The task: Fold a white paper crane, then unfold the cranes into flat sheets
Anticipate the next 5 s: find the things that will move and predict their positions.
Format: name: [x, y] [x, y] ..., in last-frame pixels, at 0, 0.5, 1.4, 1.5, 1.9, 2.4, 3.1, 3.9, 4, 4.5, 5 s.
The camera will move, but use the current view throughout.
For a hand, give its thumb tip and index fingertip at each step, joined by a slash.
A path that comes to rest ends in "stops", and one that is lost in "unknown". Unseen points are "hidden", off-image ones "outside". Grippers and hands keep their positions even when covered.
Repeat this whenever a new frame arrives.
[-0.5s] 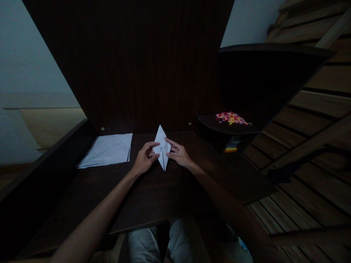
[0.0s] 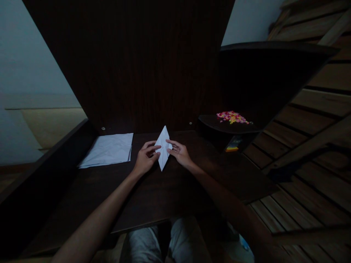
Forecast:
folded white paper crane: [163, 148] [166, 148] [164, 144] [163, 144] [161, 145] [161, 150] [159, 151] [159, 152] [160, 153] [161, 154] [163, 159]
left hand: [161, 153]/[162, 148] [162, 155]/[166, 148] [166, 153]/[164, 144] [166, 153]/[164, 144] [162, 150]/[163, 148] [164, 152]/[163, 148] [162, 151]/[160, 149] [163, 153]/[161, 150] [163, 153]/[162, 150] [166, 155]/[164, 153] [168, 159]/[167, 159]
right hand: [167, 150]/[166, 141] [168, 147]/[171, 137] [168, 150]/[162, 148] [167, 152]/[161, 149] [166, 157]/[160, 148] [167, 151]/[161, 147] [168, 150]/[166, 150] [166, 154]/[166, 152] [165, 155]/[165, 152] [165, 152]/[166, 154] [168, 147]/[171, 154]

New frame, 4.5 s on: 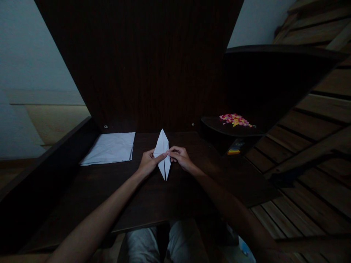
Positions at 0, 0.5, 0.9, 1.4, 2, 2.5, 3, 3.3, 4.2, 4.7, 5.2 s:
folded white paper crane: [163, 154] [165, 159] [160, 152] [156, 149] [162, 155] [164, 158] [165, 155] [168, 155] [168, 157] [171, 163] [173, 158]
left hand: [168, 155]/[166, 153] [170, 159]/[168, 159] [164, 152]/[162, 153] [160, 148]/[159, 149] [167, 154]/[165, 154] [169, 158]/[167, 158] [168, 156]/[167, 153] [162, 151]/[165, 154] [170, 157]/[170, 158] [172, 162]/[172, 164] [172, 161]/[170, 163]

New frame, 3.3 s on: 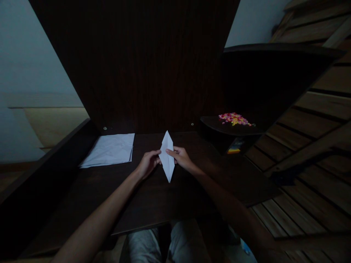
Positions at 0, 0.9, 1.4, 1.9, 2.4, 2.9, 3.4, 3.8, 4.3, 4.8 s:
folded white paper crane: [168, 156] [168, 158] [171, 163] [173, 159] [167, 152] stops
left hand: [162, 152]/[165, 154] [170, 158]/[170, 159] [172, 162]/[172, 165] [172, 161]/[170, 163] [167, 154]/[165, 157] [163, 151]/[163, 153] [162, 152]/[163, 151] [162, 152]/[158, 141] stops
right hand: [166, 151]/[167, 155] [166, 151]/[168, 157] [166, 153]/[169, 155] [169, 149]/[172, 150] [167, 151]/[169, 150] [168, 152]/[170, 144] stops

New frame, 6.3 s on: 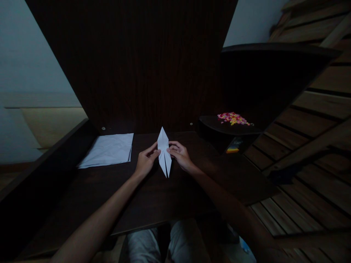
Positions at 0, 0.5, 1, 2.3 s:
left hand: [161, 151]/[158, 143] [160, 151]/[157, 146] [162, 151]/[158, 146] [161, 153]/[157, 152]
right hand: [167, 150]/[168, 144] [167, 150]/[168, 144] [167, 150]/[170, 145] [166, 152]/[163, 152]

